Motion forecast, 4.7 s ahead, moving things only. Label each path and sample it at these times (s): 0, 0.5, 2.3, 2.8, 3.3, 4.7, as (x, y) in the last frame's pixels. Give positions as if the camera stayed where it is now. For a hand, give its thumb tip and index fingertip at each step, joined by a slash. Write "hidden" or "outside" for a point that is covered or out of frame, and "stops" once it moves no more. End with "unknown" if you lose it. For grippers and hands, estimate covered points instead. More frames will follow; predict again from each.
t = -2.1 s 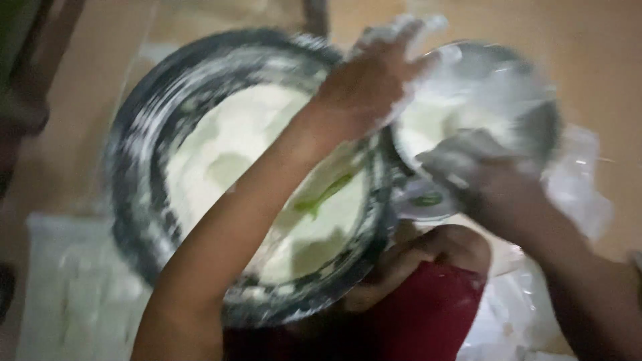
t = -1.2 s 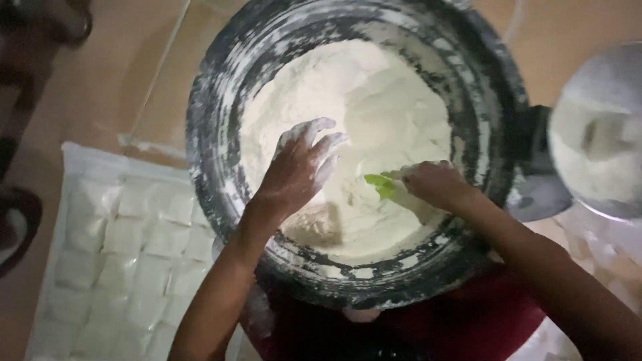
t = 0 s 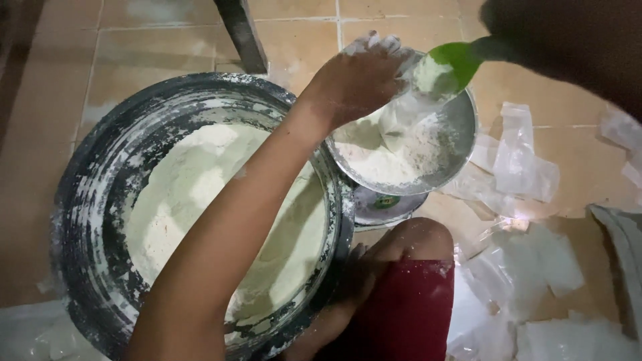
green plastic spoon: hidden hidden hidden (348, 212) (301, 215) (301, 215)
small clear plastic flour bag: (411, 108) (354, 130) (414, 106) (416, 91) (405, 115) outside
left hand: (401, 84)/(412, 54) (287, 128)/(293, 107) (398, 72)/(403, 65) (359, 60)/(370, 48) (395, 77)/(405, 68) outside

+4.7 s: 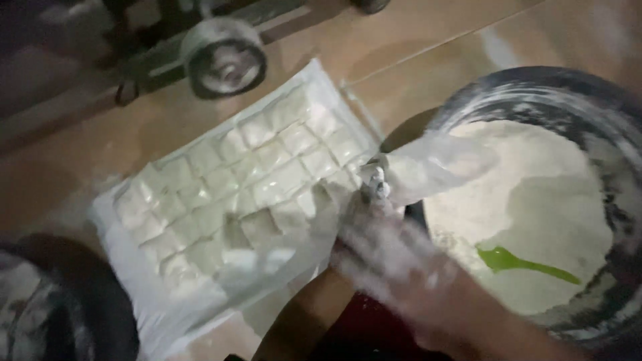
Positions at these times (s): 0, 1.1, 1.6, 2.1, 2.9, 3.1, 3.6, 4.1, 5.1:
small clear plastic flour bag: (431, 168) (332, 198) (321, 198) hidden hidden hidden hidden hidden hidden
small clear plastic flour bag: hidden hidden hidden hidden outside outside outside outside (558, 200)
left hand: (370, 217)/(372, 218) (323, 191)/(330, 185) (320, 144)/(319, 145) (300, 144)/(291, 146) outside outside outside outside (560, 183)/(563, 156)
right hand: (463, 241)/(462, 226) (345, 197)/(346, 202) (367, 226)/(366, 206) (422, 282)/(420, 267) outside outside outside outside (572, 202)/(571, 203)

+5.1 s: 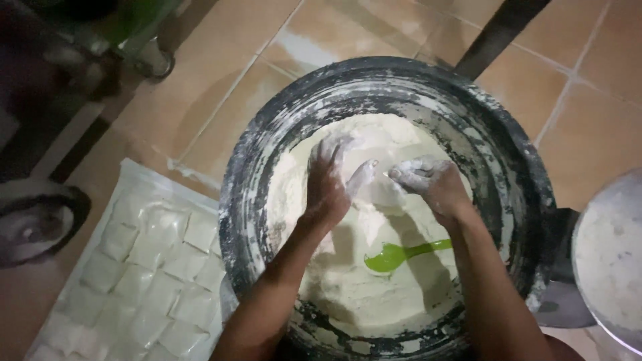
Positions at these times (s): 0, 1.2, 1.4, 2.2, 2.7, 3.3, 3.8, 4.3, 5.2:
green plastic spoon: (406, 253) (406, 253) (406, 253) (406, 253) (421, 246) (440, 215) (454, 240) (452, 245) (410, 206)
small clear plastic flour bag: (383, 180) (392, 191) (391, 188) (393, 184) (370, 179) (371, 180) (389, 205) (401, 220) (368, 207)
left hand: (371, 170)/(358, 145) (378, 178)/(377, 162) (379, 185)/(379, 171) (368, 189)/(381, 163) (364, 173)/(370, 159) (363, 173)/(366, 164) (377, 195)/(375, 200) (393, 208)/(390, 213) (364, 188)/(365, 186)
right hand: (393, 175)/(396, 171) (403, 183)/(409, 188) (407, 176)/(423, 178) (410, 177)/(412, 184) (438, 238)/(435, 212) (459, 225)/(458, 209) (465, 250)/(467, 243) (458, 258)/(463, 246) (443, 194)/(454, 210)

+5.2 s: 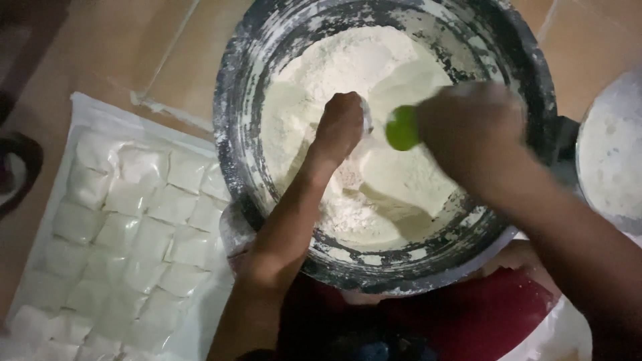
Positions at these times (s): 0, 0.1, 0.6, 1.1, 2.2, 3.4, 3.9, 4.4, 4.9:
green plastic spoon: (413, 127) (452, 132) (394, 175) (432, 155) (392, 136) (398, 157) stops
small clear plastic flour bag: (363, 135) (365, 135) (368, 139) (377, 140) (384, 132) (363, 117) (385, 110) (566, 99) (601, 128)
left hand: (359, 113)/(360, 112) (356, 109)/(356, 107) (361, 116)/(362, 116) (364, 127)/(363, 129) (377, 113)/(380, 118) (363, 103)/(363, 104) (393, 78)/(389, 79) outside outside
right hand: (451, 111)/(461, 127) (473, 127)/(487, 140) (400, 184)/(400, 172) (440, 167)/(445, 157) (417, 108)/(419, 121) (379, 133)/(382, 136) (444, 138)/(435, 130) outside outside

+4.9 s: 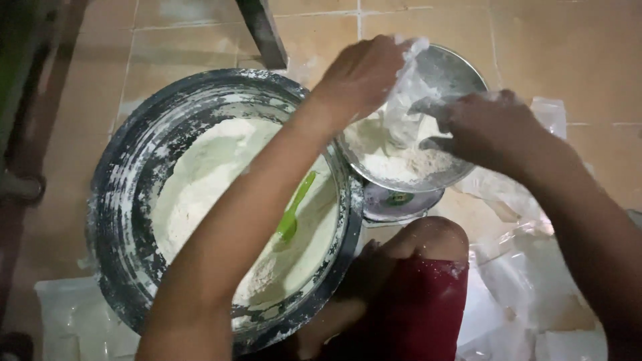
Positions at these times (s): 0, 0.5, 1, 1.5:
green plastic spoon: (293, 210) (293, 210) (293, 210) (307, 207)
left hand: (387, 72)/(399, 66) (396, 94)/(401, 64) (243, 177)/(251, 147) (188, 238)/(186, 223)
right hand: (436, 141)/(428, 118) (457, 104)/(465, 105) (325, 194)/(325, 188) (316, 186)/(320, 187)

